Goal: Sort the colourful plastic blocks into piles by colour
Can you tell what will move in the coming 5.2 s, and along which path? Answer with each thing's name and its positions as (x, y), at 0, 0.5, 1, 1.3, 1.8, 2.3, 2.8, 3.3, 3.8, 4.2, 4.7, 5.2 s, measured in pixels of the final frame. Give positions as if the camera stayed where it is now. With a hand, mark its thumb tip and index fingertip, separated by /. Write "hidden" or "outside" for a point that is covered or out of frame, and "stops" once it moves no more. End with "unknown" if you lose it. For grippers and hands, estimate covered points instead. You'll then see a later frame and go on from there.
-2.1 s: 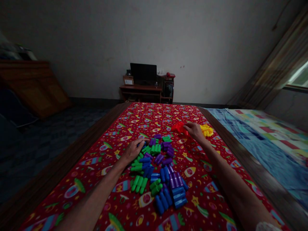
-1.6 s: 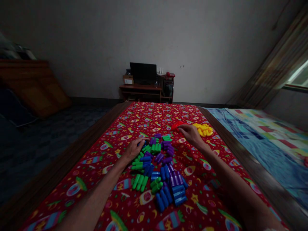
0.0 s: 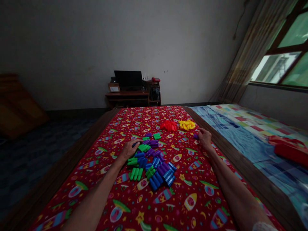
purple plastic block: (154, 144) (154, 142) (197, 135) (196, 135) (196, 135) hidden hidden hidden hidden hidden hidden hidden
purple plastic block: hidden hidden (150, 142) (150, 142) (152, 143) (189, 134) (193, 137) (193, 137) (193, 137) (193, 137) hidden hidden
purple plastic block: hidden hidden hidden hidden hidden hidden hidden (151, 144) (174, 137) (154, 145) (194, 135) (195, 135)
left hand: (140, 143)/(143, 143) (140, 143)/(143, 143) (141, 142)/(143, 143) (140, 142)/(142, 142) (140, 142)/(142, 143) (139, 142)/(142, 142) (140, 142)/(142, 142) (140, 141)/(142, 139) (141, 141)/(143, 141) (148, 149)/(149, 145) (146, 147)/(148, 144) (143, 143)/(147, 144)
right hand: (198, 131)/(195, 129) (155, 146)/(150, 143) (199, 135)/(198, 133) (194, 130)/(192, 128) (154, 146)/(149, 142) (193, 134)/(189, 132) (157, 141)/(152, 142) (152, 146)/(151, 148) (178, 138)/(175, 138) (154, 146)/(153, 145) (198, 133)/(194, 131) (172, 132)/(169, 133)

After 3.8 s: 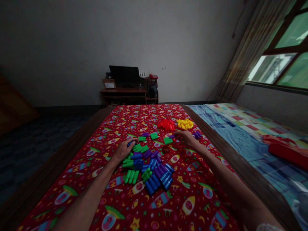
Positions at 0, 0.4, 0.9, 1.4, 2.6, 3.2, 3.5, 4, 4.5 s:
purple plastic block: (172, 137) (151, 146) (193, 135) (194, 135) hidden hidden hidden hidden hidden
purple plastic block: (145, 135) (145, 135) (145, 135) (145, 135) (196, 140) (196, 142) hidden hidden hidden
purple plastic block: hidden hidden hidden (150, 153) (150, 153) (149, 153) (149, 152) (201, 138) hidden
left hand: (137, 142)/(139, 141) (144, 150)/(146, 145) (143, 147)/(145, 145) (139, 144)/(143, 144) (130, 140)/(134, 137) (130, 140)/(135, 139) stops
right hand: (176, 138)/(173, 138) (151, 146)/(150, 145) (197, 132)/(193, 131) (170, 131)/(167, 132) (198, 142)/(197, 145) (152, 156)/(147, 154) (150, 153)/(149, 153) (204, 140)/(204, 140) (182, 144)/(180, 146)

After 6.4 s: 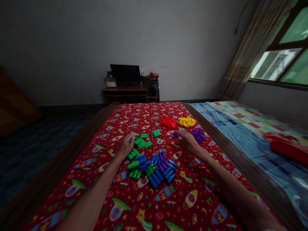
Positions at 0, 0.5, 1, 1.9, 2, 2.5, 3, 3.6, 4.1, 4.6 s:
purple plastic block: (176, 135) (193, 134) hidden hidden hidden hidden hidden hidden hidden hidden
purple plastic block: (162, 156) (162, 156) (161, 156) (169, 142) (169, 141) (185, 126) (194, 134) hidden hidden hidden
blue plastic block: hidden hidden hidden (166, 149) (165, 148) (158, 143) (155, 140) (149, 138) (148, 148) (148, 149)
purple plastic block: hidden hidden hidden (164, 156) (162, 155) (162, 150) (162, 145) (196, 128) (195, 133) hidden
left hand: (134, 137)/(138, 138) (134, 137)/(138, 138) (134, 137)/(138, 138) (135, 136)/(138, 136) (137, 134)/(141, 133) (162, 147)/(159, 148) (161, 142)/(158, 141) (153, 140)/(151, 138) (149, 142)/(150, 142) (151, 140)/(154, 140)
right hand: (177, 139)/(173, 134) (193, 135)/(188, 131) (164, 157)/(159, 155) (169, 142)/(168, 142) (169, 140)/(168, 140) (187, 125)/(183, 124) (192, 126)/(190, 129) (197, 130)/(192, 127) (198, 129)/(191, 126) (166, 172)/(163, 167)

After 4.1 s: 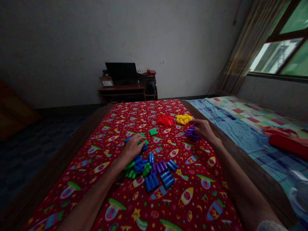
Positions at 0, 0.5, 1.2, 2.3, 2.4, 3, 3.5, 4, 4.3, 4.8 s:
purple plastic block: (162, 166) (160, 164) (197, 131) hidden hidden hidden hidden hidden hidden hidden
purple plastic block: (155, 168) (155, 168) (152, 168) (186, 135) (188, 134) hidden hidden hidden hidden hidden
green plastic block: (153, 132) (153, 132) (153, 132) (153, 132) (153, 132) (152, 133) (140, 147) hidden hidden hidden
bunch of green and blue blocks: hidden hidden hidden (144, 164) (144, 164) (144, 164) (141, 168) (124, 179) (120, 183) (120, 183)
green plastic block: hidden hidden hidden hidden hidden hidden hidden hidden (137, 150) (165, 134)
left hand: (145, 141)/(146, 141) (147, 140)/(150, 140) (147, 173)/(153, 165) (130, 131)/(131, 131) (125, 131)/(127, 131) (129, 136)/(136, 134) (134, 141)/(139, 142) (131, 143)/(139, 141) (129, 148)/(134, 145) (130, 151)/(133, 146)
right hand: (194, 127)/(187, 124) (162, 171)/(159, 166) (204, 132)/(202, 130) (186, 136)/(185, 137) (189, 137)/(188, 138) (151, 130)/(150, 130) (159, 143)/(153, 142) (135, 193)/(129, 164) (138, 152)/(134, 145) (165, 137)/(166, 135)

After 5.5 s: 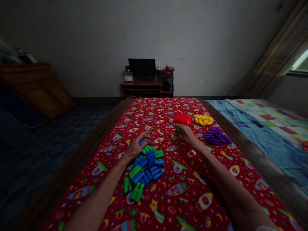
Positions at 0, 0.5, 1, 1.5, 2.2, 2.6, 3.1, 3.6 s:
green plastic block: (179, 130) (187, 135) (187, 135) (187, 135) (187, 135) hidden hidden hidden
green plastic block: (151, 149) (148, 147) (173, 127) (189, 132) (189, 132) hidden hidden hidden
green plastic block: hidden hidden (152, 150) (152, 150) (163, 141) (167, 135) (170, 130) hidden
green plastic block: hidden hidden (162, 154) (162, 154) (166, 147) (164, 141) (154, 146) (153, 145)
blue plastic block: hidden hidden (157, 153) (157, 153) (169, 154) (172, 151) stops
left hand: (148, 142)/(150, 131) (142, 136)/(144, 129) (143, 137)/(146, 131) (144, 137)/(147, 133) (145, 138)/(148, 135) (146, 138)/(150, 137) (155, 150)/(151, 152) (154, 147)/(151, 151)
right hand: (177, 134)/(172, 127) (148, 152)/(144, 146) (176, 131)/(171, 129) (171, 134)/(170, 134) (164, 140)/(160, 140) (168, 132)/(169, 134) (170, 129)/(171, 128) (172, 130)/(169, 129)

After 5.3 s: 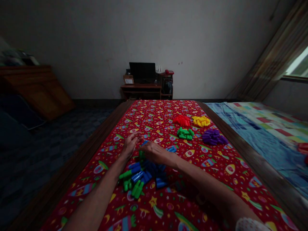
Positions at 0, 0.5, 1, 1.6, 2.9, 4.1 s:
green plastic block: (142, 155) (182, 133) (184, 135) hidden hidden hidden
green plastic block: (128, 185) (128, 185) (144, 162) (161, 139) (191, 141) hidden
green plastic block: (125, 175) (125, 175) (125, 175) (125, 175) (130, 170) (185, 130)
blue plastic block: hidden hidden hidden (139, 167) (138, 169) (148, 140)
left hand: (139, 137)/(141, 133) (139, 138)/(140, 134) (139, 138)/(141, 134) (144, 136)/(147, 137) (138, 133)/(140, 134) (148, 140)/(148, 139)
right hand: (146, 155)/(140, 155) (186, 135)/(181, 134) (140, 172)/(133, 167) (161, 143)/(162, 143) (140, 163)/(143, 164) (185, 129)/(185, 130)

